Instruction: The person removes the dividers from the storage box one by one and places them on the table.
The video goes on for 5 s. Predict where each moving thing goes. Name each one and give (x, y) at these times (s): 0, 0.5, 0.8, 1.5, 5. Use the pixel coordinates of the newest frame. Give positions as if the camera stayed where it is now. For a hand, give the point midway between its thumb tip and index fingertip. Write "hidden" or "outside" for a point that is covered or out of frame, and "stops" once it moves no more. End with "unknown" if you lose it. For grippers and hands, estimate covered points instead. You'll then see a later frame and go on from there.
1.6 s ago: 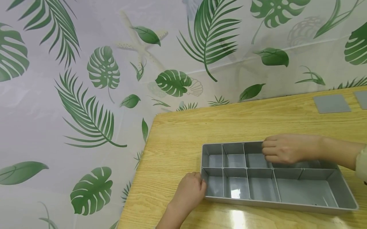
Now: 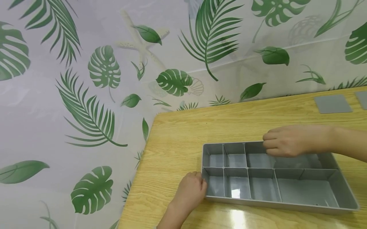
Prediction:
gray plastic divider: (271, 158) (274, 155) (278, 138) (300, 121) hidden
right hand: (273, 145) (276, 141) (288, 130) (312, 118) unknown

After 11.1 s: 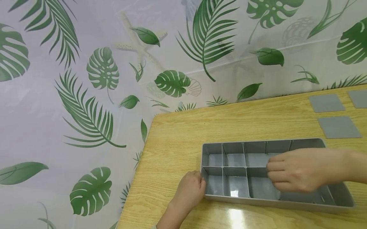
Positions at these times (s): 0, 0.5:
gray plastic divider: (275, 183) (267, 171)

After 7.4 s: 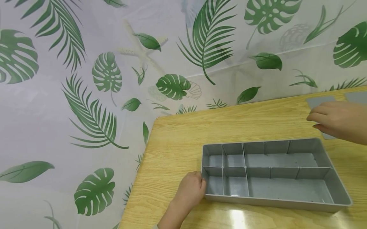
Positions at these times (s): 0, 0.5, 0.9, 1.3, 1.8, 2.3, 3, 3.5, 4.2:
right hand: (308, 125) (282, 137) (258, 143) (246, 144) (241, 145) (240, 151) (244, 154) (242, 152) (244, 150)

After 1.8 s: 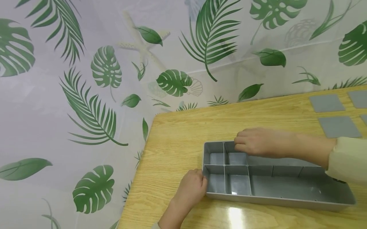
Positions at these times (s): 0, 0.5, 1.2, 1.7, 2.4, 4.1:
gray plastic divider: (247, 158) (247, 156) (247, 156) (247, 155) (249, 156) (293, 132)
right hand: (244, 144) (243, 150) (247, 153) (245, 151) (248, 148) (302, 134)

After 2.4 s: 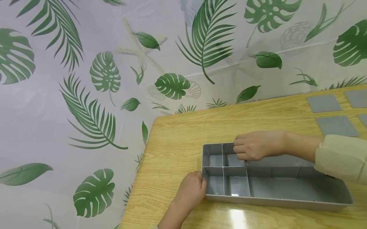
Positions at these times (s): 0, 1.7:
gray plastic divider: (245, 158) (285, 133)
right hand: (245, 150) (296, 135)

